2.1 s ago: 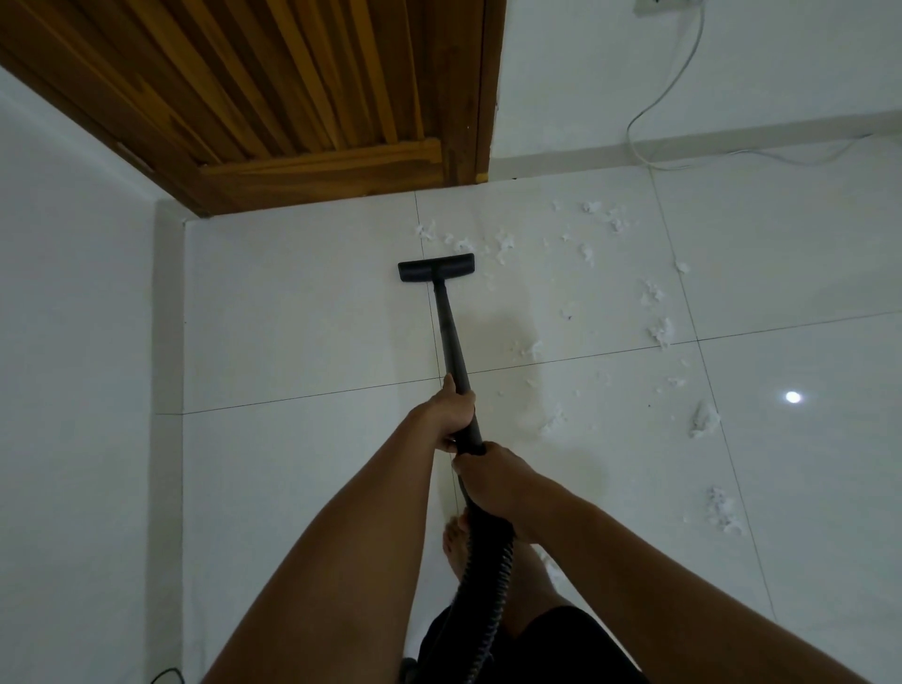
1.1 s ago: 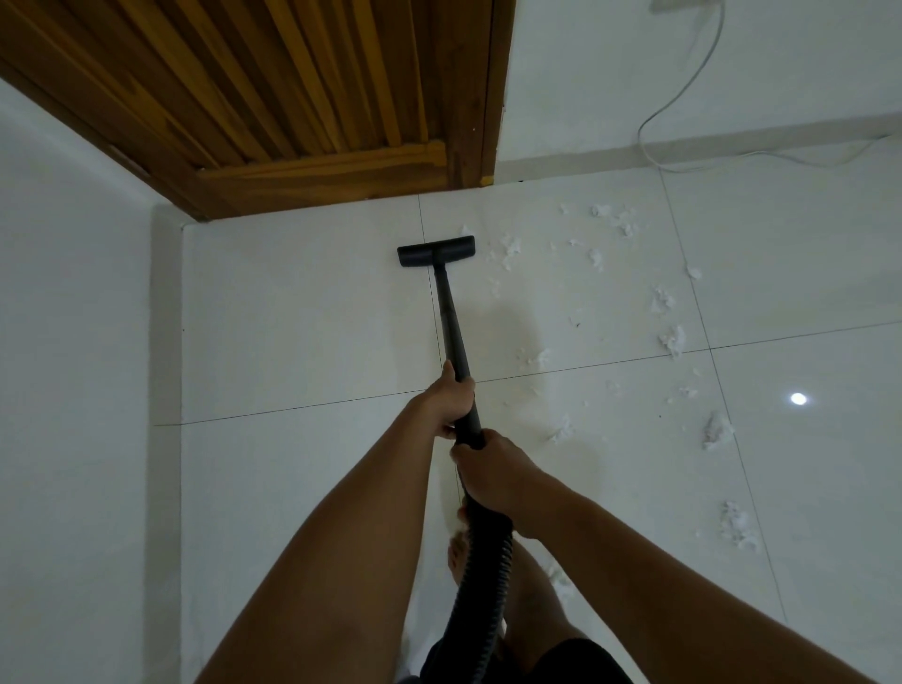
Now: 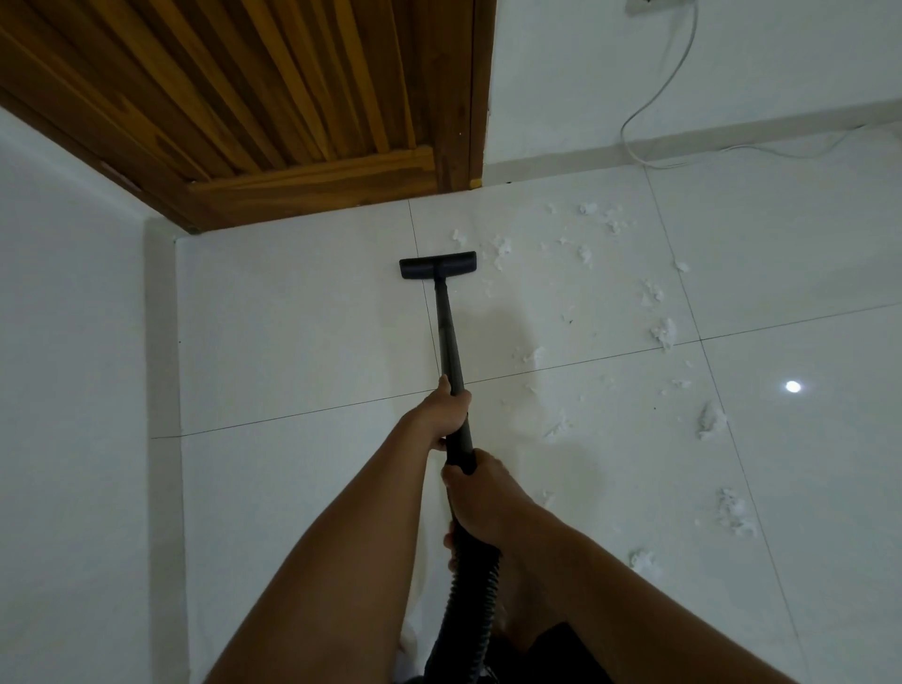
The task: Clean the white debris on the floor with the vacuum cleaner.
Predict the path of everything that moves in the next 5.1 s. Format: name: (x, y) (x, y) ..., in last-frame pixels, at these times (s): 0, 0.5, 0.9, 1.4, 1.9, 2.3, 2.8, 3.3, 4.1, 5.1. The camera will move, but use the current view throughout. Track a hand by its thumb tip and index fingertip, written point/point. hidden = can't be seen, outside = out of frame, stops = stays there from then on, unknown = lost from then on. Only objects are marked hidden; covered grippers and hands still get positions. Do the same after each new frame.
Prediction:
black vacuum cleaner wand with floor nozzle and hose: (451, 367) (452, 342) (454, 320) (424, 241) (411, 209) (416, 201) (415, 214) (424, 238) (445, 314) (467, 547)
left hand: (465, 394)/(448, 375) (465, 370)/(446, 352) (468, 353)/(447, 335) (439, 277)/(444, 281) (429, 253)/(435, 259) (435, 245)/(441, 255) (429, 250)/(424, 254) (441, 276)/(449, 292) (457, 338)/(457, 355) (482, 564)/(490, 577)
right hand: (450, 468)/(453, 463) (454, 434)/(458, 431) (455, 407)/(457, 411) (424, 291)/(419, 311) (402, 265)/(405, 277) (416, 242)/(410, 259) (408, 256)/(406, 279) (424, 281)/(425, 309) (449, 382)/(451, 402) (495, 659)/(486, 653)

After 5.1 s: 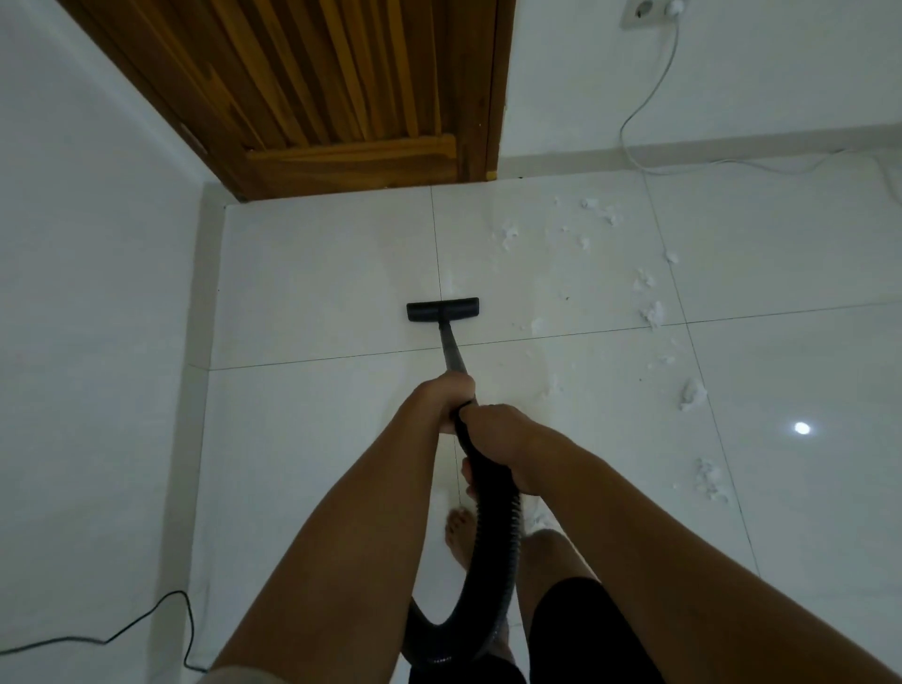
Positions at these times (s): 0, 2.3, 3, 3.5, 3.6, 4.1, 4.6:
black vacuum cleaner wand with floor nozzle and hose: (454, 362) outside outside outside outside outside outside
left hand: (465, 394)/(470, 406) outside unknown
right hand: (467, 416)/(461, 431) outside outside outside outside outside outside

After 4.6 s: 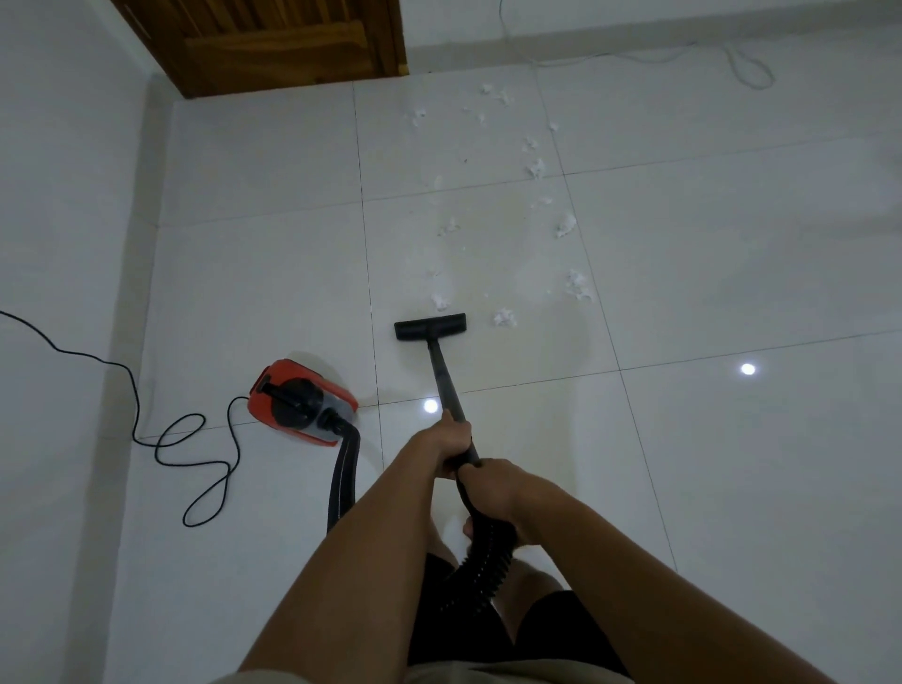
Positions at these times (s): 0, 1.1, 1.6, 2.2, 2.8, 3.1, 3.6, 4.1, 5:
black vacuum cleaner wand with floor nozzle and hose: (448, 398) (455, 373) (450, 348) (428, 286) (417, 225) (423, 195) (422, 179) (417, 172) (399, 143)
left hand: (468, 425)/(450, 410) (469, 404)/(449, 387) (465, 380)/(445, 366) (444, 316)/(429, 312) (437, 260)/(426, 262) (439, 227)/(422, 226) (438, 211)/(420, 212) (431, 205)/(415, 206) (415, 173)/(405, 180)
right hand: (466, 470)/(462, 493) (478, 447)/(475, 468) (475, 412)/(473, 417) (441, 326)/(435, 349) (431, 251)/(431, 278) (439, 217)/(435, 242) (429, 201)/(428, 227) (426, 194)/(424, 218) (406, 156)/(404, 175)

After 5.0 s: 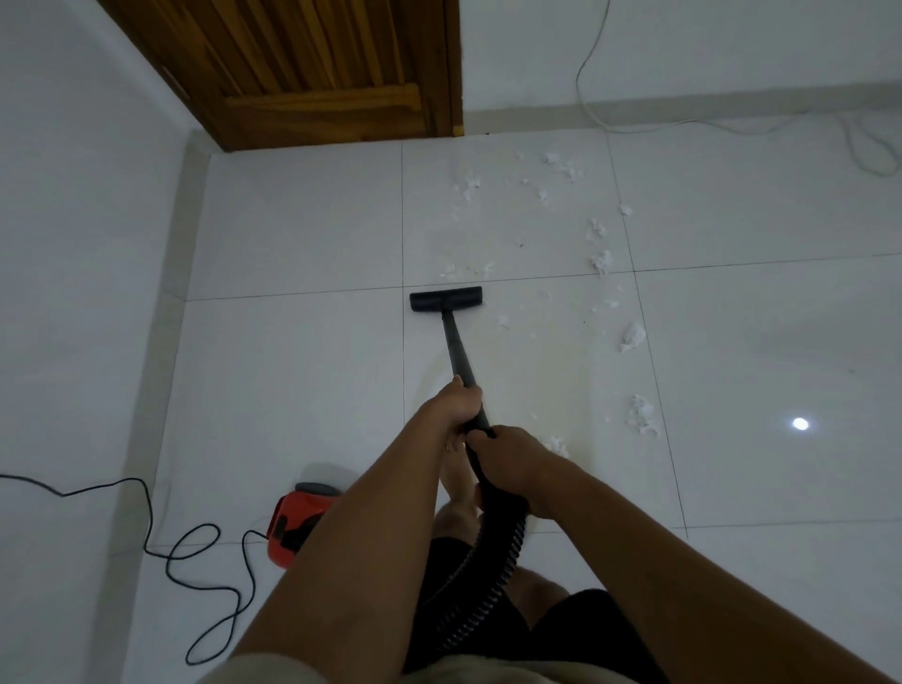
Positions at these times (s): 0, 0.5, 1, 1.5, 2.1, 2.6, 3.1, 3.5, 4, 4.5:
black vacuum cleaner wand with floor nozzle and hose: (461, 368) (419, 368) (383, 301) (400, 251) (418, 242) (430, 229) (444, 202) (451, 180) (445, 167) (448, 154)
left hand: (476, 390)/(461, 377) (436, 396)/(437, 406) (400, 329)/(387, 318) (416, 278)/(412, 288) (428, 275)/(419, 264) (441, 265)/(431, 254) (456, 232)/(442, 224) (464, 215)/(449, 208) (458, 199)/(444, 195) (459, 184)/(445, 179)
right hand: (474, 439)/(467, 453) (431, 420)/(435, 440) (367, 356)/(362, 371) (391, 281)/(393, 305) (411, 276)/(409, 293) (419, 272)/(420, 282) (433, 237)/(435, 260) (447, 211)/(446, 225) (440, 199)/(437, 216) (444, 186)/(446, 197)

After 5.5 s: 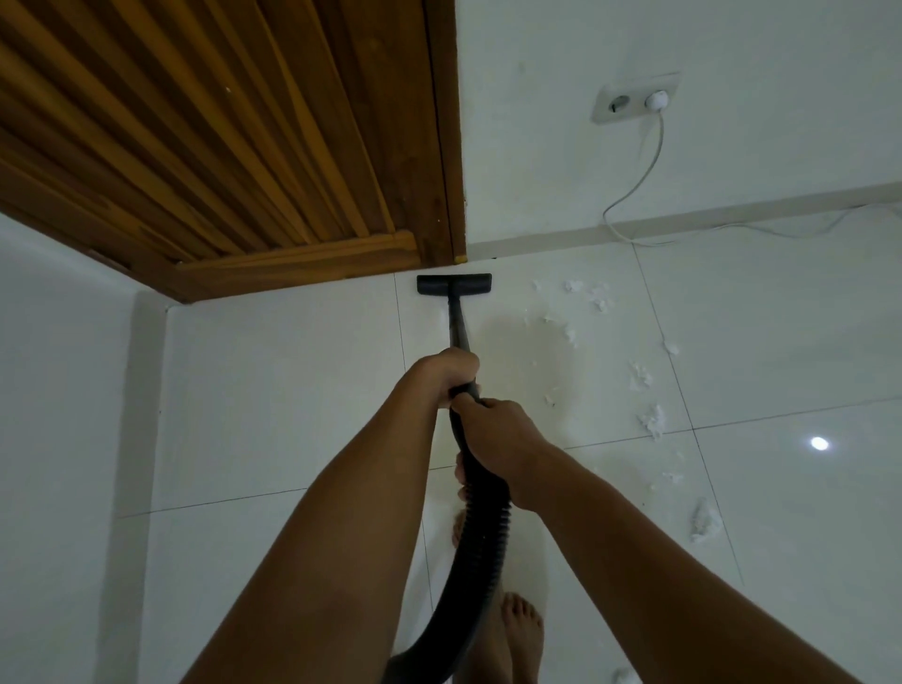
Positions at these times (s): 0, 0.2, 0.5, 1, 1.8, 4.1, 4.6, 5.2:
black vacuum cleaner wand with floor nozzle and hose: (459, 340) (456, 339) (449, 352) (459, 451) (488, 558) hidden hidden outside
left hand: (468, 368)/(473, 378) (465, 367)/(471, 376) (460, 378)/(463, 386) (477, 474)/(480, 488) (494, 561)/(505, 593) unknown
right hand: (457, 410)/(452, 431) (455, 408)/(452, 431) (453, 421)/(451, 445) (471, 553)/(472, 573) outside unknown

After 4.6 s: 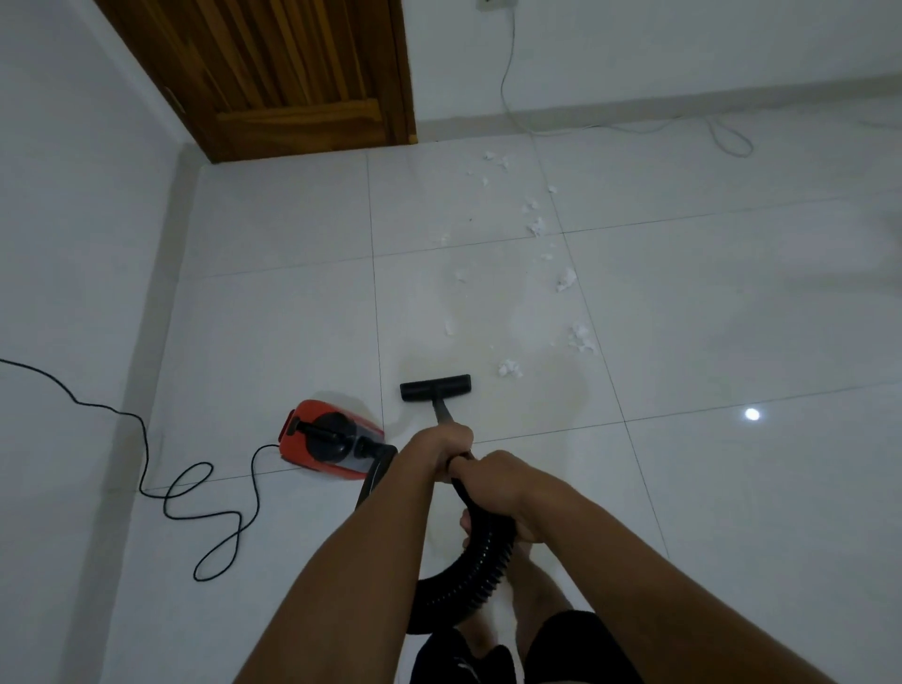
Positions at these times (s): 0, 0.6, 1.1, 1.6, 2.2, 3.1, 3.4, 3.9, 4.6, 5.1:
black vacuum cleaner wand with floor nozzle and hose: (444, 416) (484, 374) (491, 349) (497, 307) (492, 258) (491, 194) (485, 176) (464, 139) (448, 99) (447, 76)
right hand: (455, 470)/(460, 487) (500, 424)/(496, 440) (499, 390)/(498, 413) (511, 334)/(510, 355) (509, 278)/(509, 292) (506, 196)/(511, 205) (498, 179)/(502, 185) (475, 144)/(475, 148) (452, 90)/(456, 106) (449, 74)/(452, 89)

